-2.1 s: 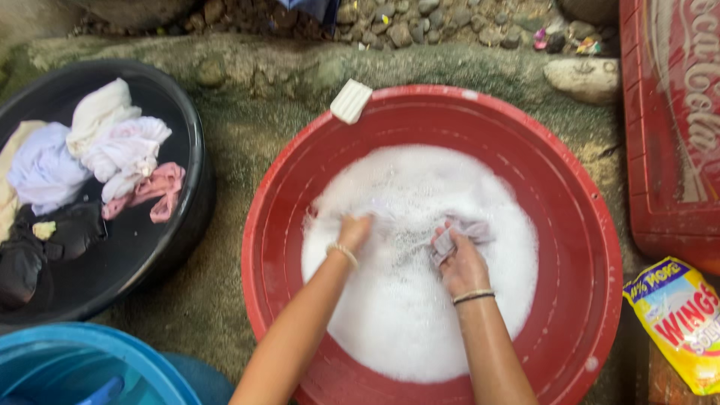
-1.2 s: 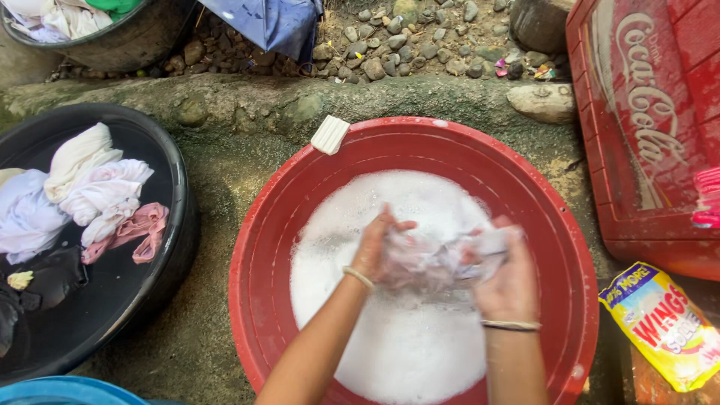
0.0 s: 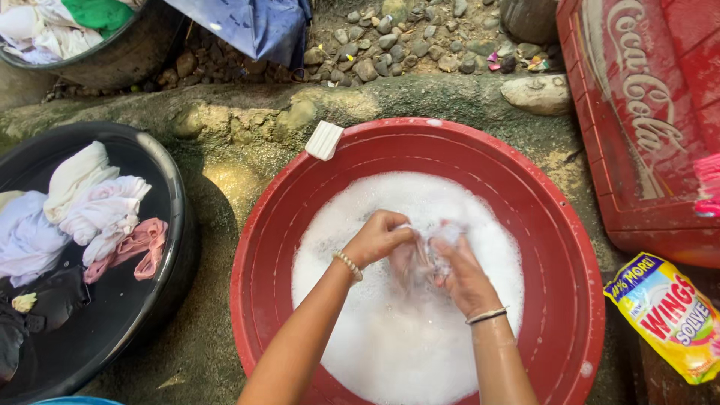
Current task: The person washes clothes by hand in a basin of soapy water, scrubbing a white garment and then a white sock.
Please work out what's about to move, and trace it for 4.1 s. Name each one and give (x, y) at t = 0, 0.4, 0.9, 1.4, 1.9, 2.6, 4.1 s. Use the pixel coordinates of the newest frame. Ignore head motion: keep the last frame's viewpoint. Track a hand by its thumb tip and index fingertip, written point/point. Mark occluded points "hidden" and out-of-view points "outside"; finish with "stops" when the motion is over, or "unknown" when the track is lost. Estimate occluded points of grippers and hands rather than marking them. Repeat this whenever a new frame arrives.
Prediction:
small pinkish-white garment: (422, 254) (415, 252) (419, 263) (429, 236) (421, 240) (408, 263) (417, 266)
left hand: (418, 231)/(407, 244) (400, 220)/(385, 240) (415, 216)/(413, 222) (431, 291)/(442, 264) (395, 220)/(395, 262) (418, 249)/(420, 261) (424, 237)/(425, 233)
right hand: (444, 243)/(441, 224) (442, 251)/(437, 235) (428, 258)/(421, 241) (453, 227)/(432, 220) (457, 225)/(420, 214) (440, 246)/(425, 249) (433, 261)/(413, 260)

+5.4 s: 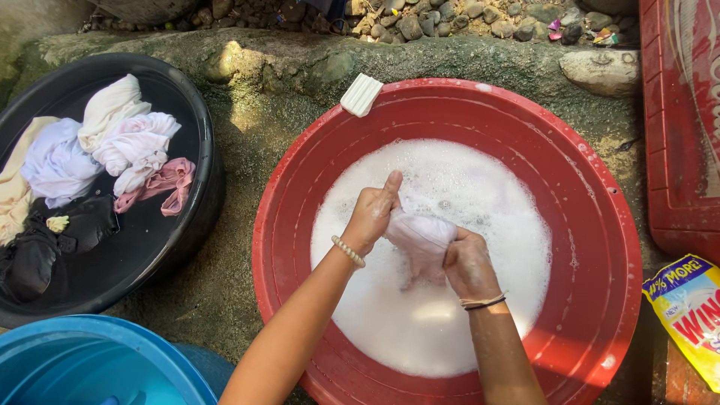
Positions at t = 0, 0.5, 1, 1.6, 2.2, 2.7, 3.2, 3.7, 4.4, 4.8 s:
small pinkish-white garment: (422, 236) (430, 235) (420, 233) (426, 236) (440, 262) (459, 261) (408, 235) (416, 231) (428, 251) (410, 218)
left hand: (395, 175)/(396, 216) (420, 168)/(403, 211) (444, 187)/(407, 212) (445, 185)/(413, 205) (475, 227)/(449, 244) (471, 219)/(471, 207) (497, 241)/(475, 247) (465, 207)/(438, 228) (448, 229)/(409, 238) (407, 181)/(401, 184)
right hand: (446, 248)/(422, 224) (451, 232)/(448, 211) (438, 233)/(470, 207) (467, 235)/(457, 235) (447, 244)/(451, 259) (459, 239)/(460, 251) (468, 234)/(464, 244) (468, 237)/(460, 242) (465, 241)/(456, 240) (465, 246)/(452, 239)

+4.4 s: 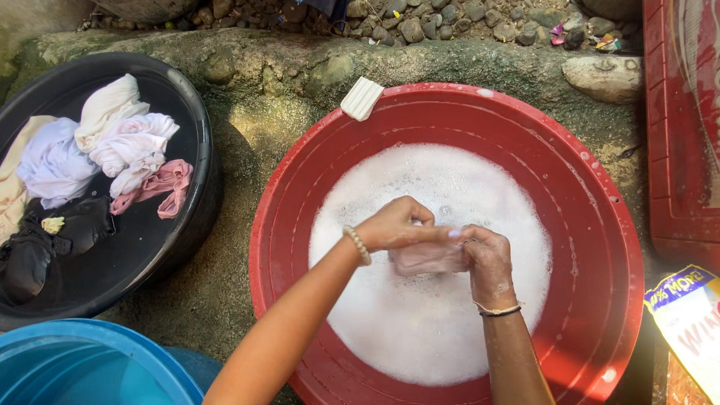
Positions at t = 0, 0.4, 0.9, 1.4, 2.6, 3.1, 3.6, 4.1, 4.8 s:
small pinkish-white garment: (428, 258) (410, 224) (411, 235) (412, 249) (413, 229) (401, 245) (431, 256) (409, 254) (440, 216)
left hand: (448, 236)/(409, 244) (407, 187)/(401, 189) (438, 190)/(433, 206) (439, 234)/(392, 233) (428, 187)/(401, 209) (497, 252)/(461, 263) (445, 217)/(417, 242) (433, 193)/(434, 219) (411, 195)/(441, 220)
right hand: (466, 248)/(457, 246) (466, 253)/(452, 246) (420, 246)/(417, 231) (425, 259)/(434, 256) (444, 240)/(444, 231) (461, 236)/(456, 250) (443, 243)/(453, 255) (444, 237)/(429, 247) (506, 212)/(472, 173)

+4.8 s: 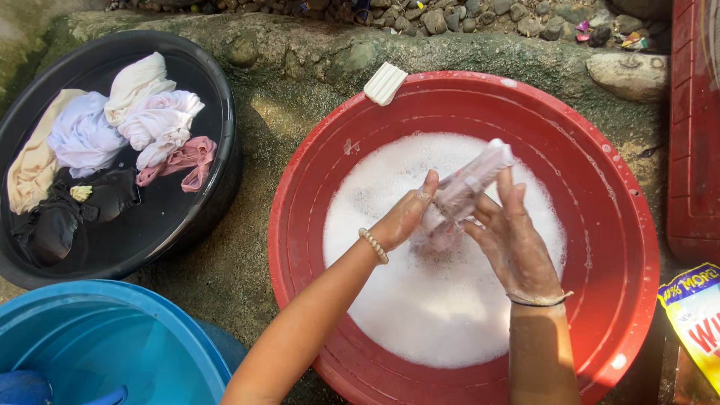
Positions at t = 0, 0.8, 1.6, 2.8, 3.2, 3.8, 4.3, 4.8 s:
small pinkish-white garment: (456, 197) (450, 197) (437, 214) (444, 230) (451, 212) (458, 230) (445, 229) (431, 225)
left hand: (427, 177)/(453, 205) (433, 190)/(431, 201) (440, 189)/(435, 202) (470, 187)/(451, 199) (461, 186)/(447, 216) (467, 207)/(468, 224) (448, 206)/(452, 215) (449, 181)/(427, 215)
right hand: (524, 187)/(489, 155) (509, 203)/(494, 185) (459, 205)/(456, 202) (463, 208)/(453, 214) (473, 201)/(462, 201) (488, 197)/(469, 207) (490, 195)/(471, 199) (446, 219)/(445, 223)

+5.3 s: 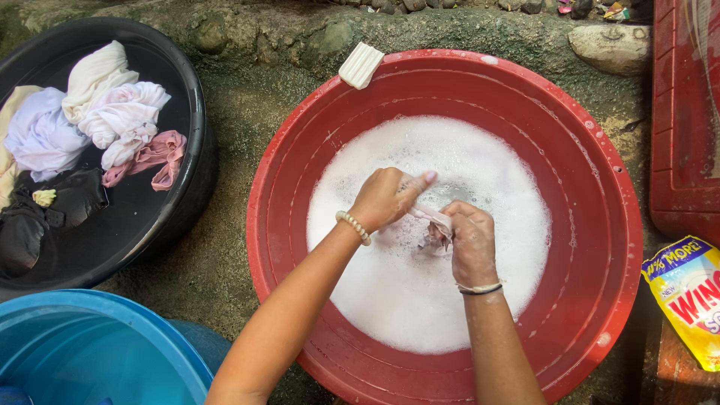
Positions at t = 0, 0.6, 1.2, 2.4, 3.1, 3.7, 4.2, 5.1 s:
small pinkish-white garment: (422, 222) (410, 213) (432, 228) (445, 216) (464, 221) (432, 218) (444, 205) (445, 230)
left hand: (437, 179)/(407, 212) (499, 217)/(468, 236) (424, 199)/(420, 201) (457, 202)/(430, 218) (456, 193)/(425, 213) (452, 181)/(411, 201) (463, 188)/(453, 196) (457, 182)/(424, 213)
right hand: (446, 218)/(438, 224) (483, 215)/(458, 226) (487, 209)/(473, 221) (460, 213)/(461, 217) (445, 224)/(443, 230) (474, 215)/(472, 218) (460, 209)/(457, 206) (465, 209)/(453, 203)

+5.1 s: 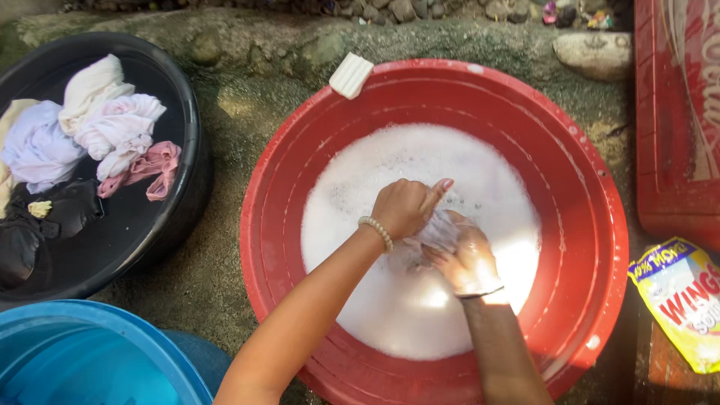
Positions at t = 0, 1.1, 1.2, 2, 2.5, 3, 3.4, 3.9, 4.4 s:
small pinkish-white garment: (436, 233) (439, 206) (439, 220) (415, 215) (413, 208) (430, 181) (375, 191) (395, 196) (419, 213)
left hand: (446, 186)/(416, 217) (466, 211)/(439, 232) (433, 188)/(414, 214) (389, 205)/(374, 209) (488, 224)/(466, 228) (401, 198)/(410, 192) (392, 150)/(382, 154) (375, 137)/(383, 135) (419, 148)/(400, 167)
right hand: (455, 212)/(444, 206) (468, 221)/(442, 210) (439, 212)/(429, 221) (452, 214)/(450, 193) (434, 221)/(432, 206) (447, 191)/(460, 169) (404, 210)/(402, 193) (422, 210)/(433, 200) (445, 213)/(448, 205)

